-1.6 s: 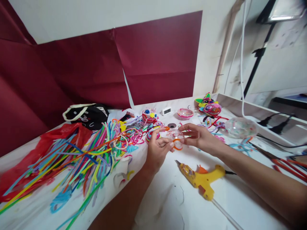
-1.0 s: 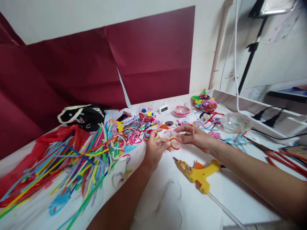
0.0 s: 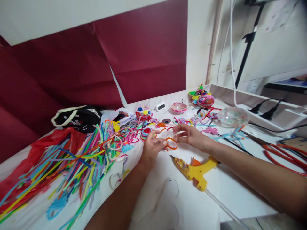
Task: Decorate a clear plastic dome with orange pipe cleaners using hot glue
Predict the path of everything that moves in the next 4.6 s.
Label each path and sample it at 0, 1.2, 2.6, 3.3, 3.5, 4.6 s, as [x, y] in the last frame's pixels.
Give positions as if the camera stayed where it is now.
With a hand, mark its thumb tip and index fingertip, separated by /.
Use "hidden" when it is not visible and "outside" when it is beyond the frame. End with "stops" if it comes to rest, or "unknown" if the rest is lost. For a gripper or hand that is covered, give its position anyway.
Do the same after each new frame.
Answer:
left hand: [168, 142]/[161, 133] [170, 143]/[170, 139] stops

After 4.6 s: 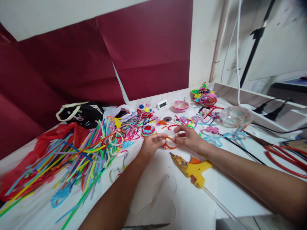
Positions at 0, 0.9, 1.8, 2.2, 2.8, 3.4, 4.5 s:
left hand: [169, 141]/[167, 137] [168, 141]/[161, 127] stops

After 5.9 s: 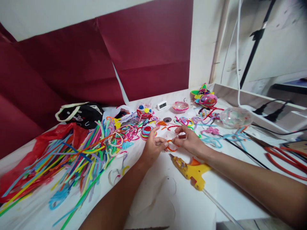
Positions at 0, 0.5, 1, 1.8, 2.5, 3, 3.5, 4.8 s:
left hand: [171, 143]/[160, 128] [170, 143]/[160, 128] [171, 143]/[160, 128] [171, 144]/[161, 129] [169, 142]/[162, 129] [167, 144]/[165, 138] [170, 144]/[168, 140] [167, 144]/[166, 141]

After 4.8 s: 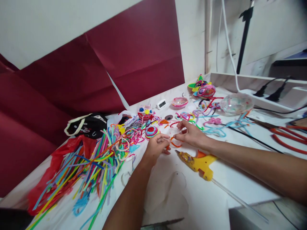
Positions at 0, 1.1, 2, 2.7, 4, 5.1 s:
clear plastic dome with orange pipe cleaner: [174, 137] [175, 138] [175, 137] [173, 134] [150, 134] [159, 125]
left hand: [171, 141]/[169, 139] [174, 144]/[169, 141] [173, 142]/[170, 139] [168, 140]/[165, 135] [149, 140]/[146, 133] [156, 132]/[153, 129]
right hand: [175, 136]/[178, 129] [174, 137]/[177, 129] [175, 135]/[178, 128] [179, 119]/[181, 119] [178, 147]/[166, 139] unknown

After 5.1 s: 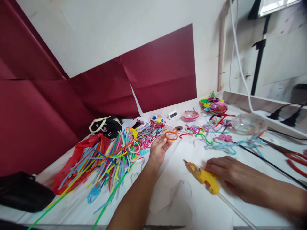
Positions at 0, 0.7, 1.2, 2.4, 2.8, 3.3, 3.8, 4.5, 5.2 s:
clear plastic dome with orange pipe cleaner: [170, 133] [172, 134] [172, 137] [174, 137] [176, 138] [177, 138] [176, 139] [176, 140] [177, 143]
yellow hot glue gun: hidden [205, 176] [204, 176] [207, 148] [205, 148] [206, 150] [207, 154] [203, 178] [203, 178]
left hand: [167, 139]/[165, 136] [169, 139]/[166, 136] [172, 140]/[169, 137] [178, 146]/[178, 141] [178, 147]/[181, 143] [179, 148]/[182, 144] [178, 146]/[177, 141] [177, 143]/[174, 140] [180, 145]/[177, 142]

